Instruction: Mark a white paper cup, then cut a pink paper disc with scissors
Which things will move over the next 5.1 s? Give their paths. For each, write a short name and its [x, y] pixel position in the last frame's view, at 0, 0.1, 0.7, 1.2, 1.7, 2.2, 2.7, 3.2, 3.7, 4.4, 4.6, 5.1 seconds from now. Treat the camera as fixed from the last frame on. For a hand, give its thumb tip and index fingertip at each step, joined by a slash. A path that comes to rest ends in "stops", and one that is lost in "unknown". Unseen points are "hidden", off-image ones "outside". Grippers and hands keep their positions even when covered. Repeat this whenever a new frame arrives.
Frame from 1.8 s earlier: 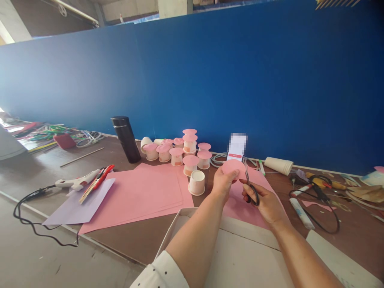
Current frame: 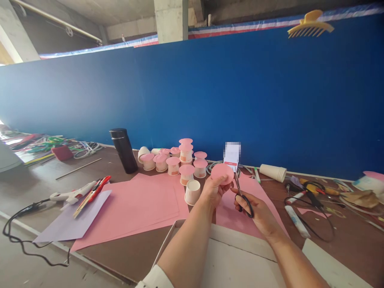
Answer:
left hand: [229, 175]/[226, 171] [229, 175]/[226, 171] [233, 176]/[234, 175] [233, 177]/[234, 176] [231, 178]/[233, 176] stops
right hand: [237, 196]/[231, 189] [238, 196]/[231, 190] [239, 194]/[231, 193] [240, 193]/[237, 203] [238, 193]/[238, 205] [237, 194]/[235, 202] [237, 194]/[231, 191] stops

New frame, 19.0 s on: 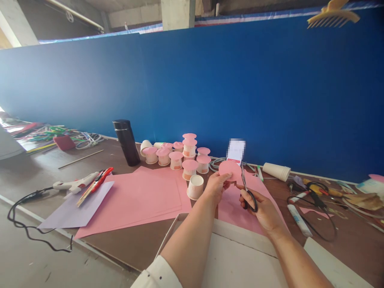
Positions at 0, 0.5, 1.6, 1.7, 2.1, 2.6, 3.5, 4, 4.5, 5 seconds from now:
black-handled scissors: [246, 190] [247, 190] [254, 188] [254, 188] [249, 189] [249, 189] [247, 191] [245, 191] [246, 191] [248, 190]
right hand: [242, 190]/[237, 186] [242, 190]/[237, 187] [248, 187]/[246, 184] [248, 187]/[244, 185] [244, 188]/[240, 188] stops

